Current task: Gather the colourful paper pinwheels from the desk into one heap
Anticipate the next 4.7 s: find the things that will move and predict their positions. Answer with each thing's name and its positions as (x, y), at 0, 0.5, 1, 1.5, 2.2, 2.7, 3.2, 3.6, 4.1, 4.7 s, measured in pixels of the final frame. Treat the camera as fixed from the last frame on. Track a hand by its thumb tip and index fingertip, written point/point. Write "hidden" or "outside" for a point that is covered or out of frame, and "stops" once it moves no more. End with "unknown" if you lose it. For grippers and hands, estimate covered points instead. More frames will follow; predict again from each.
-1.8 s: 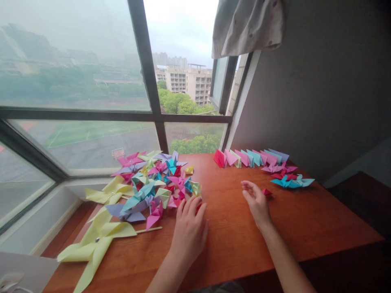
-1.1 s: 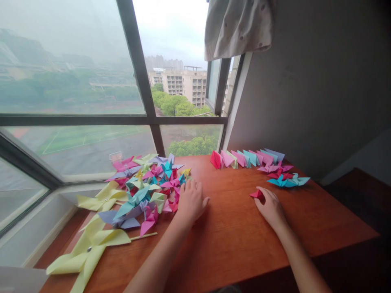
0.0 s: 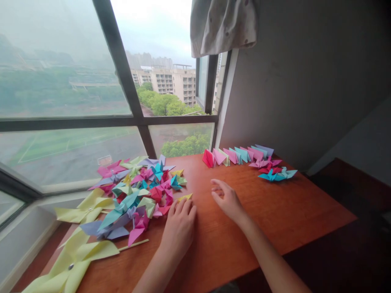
small red origami boat: (195, 198) (180, 213) stops
bunch of blue and red paper cranes: (276, 173) (276, 173) (270, 172) (267, 174) (266, 175) (220, 173) (153, 183) stops
pink paper crane: (265, 164) (265, 164) (265, 164) (265, 164) (265, 164) (265, 164) (265, 164) (265, 164) (258, 165) (249, 167)
left hand: (189, 218)/(198, 209) (213, 224)/(220, 215) (221, 231)/(228, 226) (221, 234)/(229, 227) (219, 233)/(225, 230) (219, 233)/(224, 229) (219, 234)/(225, 229) (219, 231)/(226, 229) (220, 229)/(228, 227) (221, 233)/(226, 229)
right hand: (215, 193)/(211, 182) (277, 175)/(281, 169) (272, 168)/(271, 169) (274, 170)/(271, 170) (270, 170)/(270, 171) (224, 167)/(221, 167) (166, 173)/(160, 169) (240, 163)/(238, 160) unknown

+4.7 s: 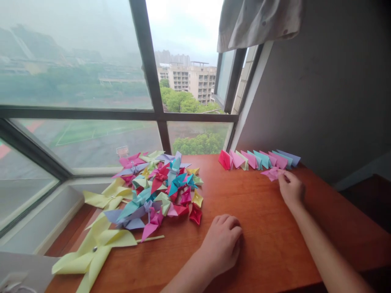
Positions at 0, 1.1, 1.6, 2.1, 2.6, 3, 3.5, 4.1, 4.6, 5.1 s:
small red origami boat: (181, 210) (181, 210) (189, 219) (192, 221) (192, 221) (192, 221) (192, 221) hidden hidden hidden
small red origami boat: (195, 214) (195, 214) (204, 220) (208, 220) stops
bunch of blue and red paper cranes: (170, 178) (170, 178) (186, 183) (182, 186) (182, 186) (182, 186) (182, 186) hidden hidden hidden
bunch of red, pink and green paper planes: (233, 160) (233, 160) (230, 160) (228, 158) (229, 159) (232, 165) (224, 172) (172, 196) (176, 192) (184, 189)
left hand: (239, 242)/(245, 239) (161, 186)/(159, 172) (184, 196)/(182, 178) (162, 190)/(165, 183) (162, 189)/(162, 181) (157, 194)/(157, 182) (157, 199)/(158, 187) (146, 206)/(150, 189) (172, 209)/(171, 193) (192, 219)/(198, 204)
right hand: (281, 174)/(277, 171) (229, 160)/(228, 157) (229, 162)/(235, 157) (223, 162)/(231, 158) (233, 163)/(232, 162) (239, 170)/(239, 173) (232, 181)/(231, 183) (201, 203)/(195, 197) (194, 200)/(191, 191) (205, 203)/(199, 200)

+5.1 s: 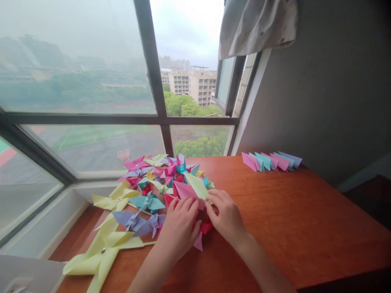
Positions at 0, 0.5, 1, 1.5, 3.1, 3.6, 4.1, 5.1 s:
bunch of red, pink and green paper planes: (188, 191) (186, 192) (185, 191) (186, 194) (191, 210) stops
bunch of pink and turquoise paper planes: (257, 162) (257, 162) (253, 159) (254, 163) (175, 174) (173, 174) (176, 181) (176, 187)
bunch of pink and light blue paper planes: (280, 162) (280, 162) (280, 162) (280, 162) (280, 162) (275, 158) (263, 162) (151, 178)
left hand: (197, 220)/(203, 205) (203, 213)/(208, 203) (205, 218)/(214, 207) (204, 220)/(212, 210) (189, 187)/(193, 177) (206, 177)/(208, 173) (186, 196)/(201, 180) (154, 184)/(150, 176)
right hand: (210, 204)/(204, 202) (259, 169)/(264, 165) (257, 163)/(257, 164) (263, 168)/(265, 174) unknown

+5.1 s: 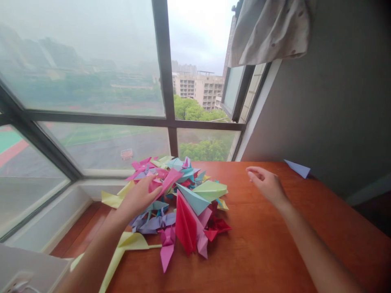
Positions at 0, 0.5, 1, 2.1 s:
bunch of pink and light blue paper planes: (158, 179) (150, 187) stops
lavender paper plane: (299, 168) (299, 168) (297, 168) (179, 216)
right hand: (250, 173)/(247, 171) (300, 179)/(301, 178) (298, 173)/(298, 173) (204, 231)/(195, 225)

